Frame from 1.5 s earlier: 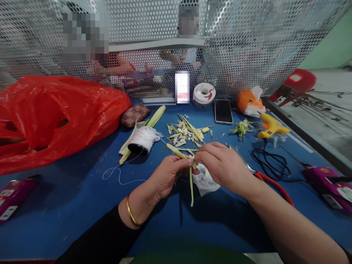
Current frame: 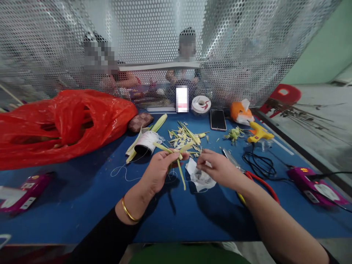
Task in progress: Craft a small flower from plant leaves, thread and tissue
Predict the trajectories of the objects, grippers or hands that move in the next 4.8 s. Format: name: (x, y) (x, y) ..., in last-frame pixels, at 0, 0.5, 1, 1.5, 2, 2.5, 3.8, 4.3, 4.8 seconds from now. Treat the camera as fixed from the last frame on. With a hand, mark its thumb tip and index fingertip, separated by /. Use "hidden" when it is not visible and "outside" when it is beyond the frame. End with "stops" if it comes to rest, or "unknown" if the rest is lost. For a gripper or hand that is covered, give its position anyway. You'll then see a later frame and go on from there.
woven green leaf flower: (178, 155) (179, 158) (178, 158) (181, 161) (185, 165) (182, 161) (184, 163) (185, 166) (191, 169)
white thread strand: (197, 189) (198, 187) (207, 188) (204, 176) (198, 163) (194, 159) (187, 166) (188, 169) (194, 163)
left hand: (183, 153)/(185, 156) (184, 156)/(184, 160) (182, 156)/(182, 161) (186, 159)/(187, 162) (189, 163)/(189, 166) (187, 158)/(184, 162) (187, 158)/(184, 161) (188, 166)/(188, 167) (196, 171)/(195, 172)
right hand: (200, 164)/(199, 170) (201, 172)/(200, 176) (214, 179)/(211, 181) (205, 157)/(208, 162) (198, 156)/(203, 160) (199, 160)/(199, 165) (192, 167)/(190, 172) (195, 172)/(192, 178) (194, 161)/(197, 166)

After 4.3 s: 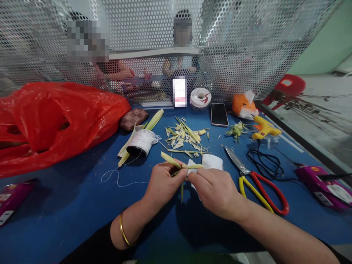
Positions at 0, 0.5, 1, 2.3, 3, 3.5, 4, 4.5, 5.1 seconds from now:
woven green leaf flower: (184, 171) (191, 176) (183, 168) (182, 165) (181, 171) (188, 171) (185, 168) (184, 168) (180, 167)
white thread strand: (188, 176) (194, 168) (187, 170) (188, 167) (184, 172) (193, 167) (188, 170) (189, 165) (188, 167)
left hand: (188, 171)/(188, 172) (196, 178)/(196, 178) (185, 163)/(184, 166) (186, 163)/(185, 162) (186, 173)/(190, 173) (194, 171)/(192, 169) (189, 167)/(187, 165) (188, 165)/(186, 164) (181, 162)/(181, 162)
right hand: (195, 179)/(191, 184) (194, 165)/(198, 171) (193, 171)/(190, 179) (193, 167)/(191, 174) (193, 174)/(189, 180) (191, 166)/(195, 170) (194, 170)/(189, 178) (191, 165)/(190, 165) (192, 168)/(195, 177)

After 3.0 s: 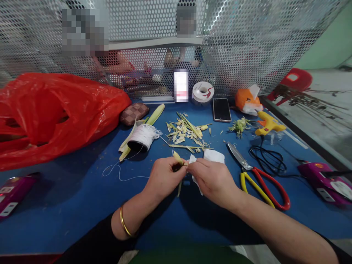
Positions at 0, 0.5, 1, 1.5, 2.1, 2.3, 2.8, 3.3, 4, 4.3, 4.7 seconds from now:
woven green leaf flower: (183, 166) (191, 166) (187, 163) (186, 163) (182, 162) (183, 163) (184, 163) (181, 164) (182, 163) (186, 168) (193, 172)
white thread strand: (186, 167) (195, 162) (190, 165) (191, 160) (190, 162) (189, 161) (191, 162) (190, 159) (190, 162) stops
left hand: (188, 168)/(191, 168) (196, 166)/(194, 164) (192, 161)/(189, 160) (190, 160)/(188, 159) (183, 157)/(183, 157) (183, 159)/(183, 157) (184, 161)/(185, 158) (182, 159)/(187, 158) (185, 156)/(182, 157) (193, 161)/(188, 163) (199, 173)/(195, 170)
right hand: (195, 169)/(191, 175) (194, 161)/(197, 166) (196, 165)/(191, 173) (193, 160)/(192, 160) (194, 163)/(198, 172) (193, 163)/(192, 164) (191, 163)/(195, 168) (193, 160)/(192, 158) (194, 162)/(197, 173) (194, 162)/(197, 173) (194, 158)/(196, 167)

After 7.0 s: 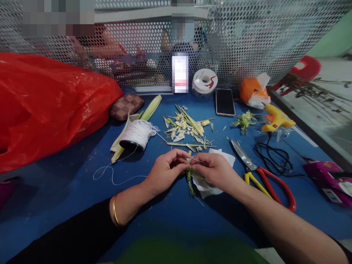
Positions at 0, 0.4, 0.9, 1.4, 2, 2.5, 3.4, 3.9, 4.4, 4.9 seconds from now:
left hand: (189, 166)/(189, 160) (189, 165)/(188, 159) (189, 162)/(187, 166) (190, 162)/(188, 165) (190, 168)/(193, 173) (192, 165)/(192, 169) (188, 167)/(187, 167) (184, 163)/(189, 165) stops
right hand: (193, 166)/(193, 171) (191, 166)/(195, 172) (193, 158)/(193, 168) (191, 169)/(191, 174) (191, 162)/(191, 171) (196, 160)/(193, 158) (196, 160)/(190, 159) (193, 165)/(186, 162) (192, 161)/(188, 157) (189, 165)/(186, 161)

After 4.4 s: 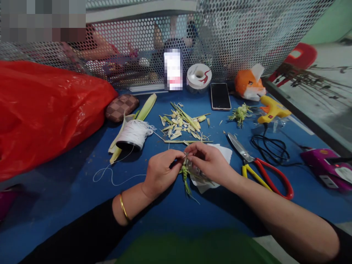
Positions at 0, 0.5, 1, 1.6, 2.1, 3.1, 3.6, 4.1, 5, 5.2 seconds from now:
white thread strand: (186, 157) (186, 161) (185, 156) (184, 159) (187, 157) (179, 157) (179, 162) stops
left hand: (179, 160)/(185, 161) (180, 161)/(186, 162) (179, 159)/(183, 160) (179, 160)/(183, 160) (181, 160)/(183, 160) (181, 160)/(182, 160) (180, 160)/(182, 161) (181, 161)/(183, 162) (181, 158)/(179, 161) (175, 159)/(175, 162)
right hand: (189, 158)/(185, 154) (186, 162)/(183, 158) (190, 157)/(187, 153) (190, 160)/(187, 159) (191, 154)/(193, 156) (198, 158)/(192, 154) (188, 159)/(189, 163) (191, 156)/(193, 160) (197, 164)/(200, 170) (204, 169)/(207, 173)

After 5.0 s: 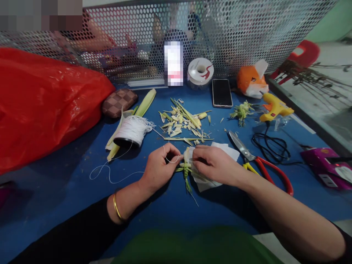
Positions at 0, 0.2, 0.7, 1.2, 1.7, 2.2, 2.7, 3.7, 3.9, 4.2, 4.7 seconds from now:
white thread strand: (180, 159) (180, 158) (180, 156) (183, 161) (183, 160) (182, 160) (183, 158) (185, 159) (186, 157) (188, 154) (182, 163)
left hand: (181, 156)/(179, 159) (175, 156)/(175, 159) (175, 156)/(175, 159) (186, 160)/(184, 164) (183, 160)/(181, 164) (184, 161)/(182, 164) (189, 161)/(188, 165) (189, 161)/(189, 167) (187, 161)/(189, 165) (187, 157)/(189, 160) (187, 158)/(183, 157)
right hand: (198, 162)/(200, 168) (205, 167)/(208, 171) (190, 157)/(193, 166) (191, 156)/(194, 164) (191, 159)/(194, 165) (191, 158)/(194, 164) (188, 167)/(188, 173) (185, 159)/(187, 156) (189, 155)/(191, 159) (190, 150)/(194, 154) (192, 187)/(188, 184)

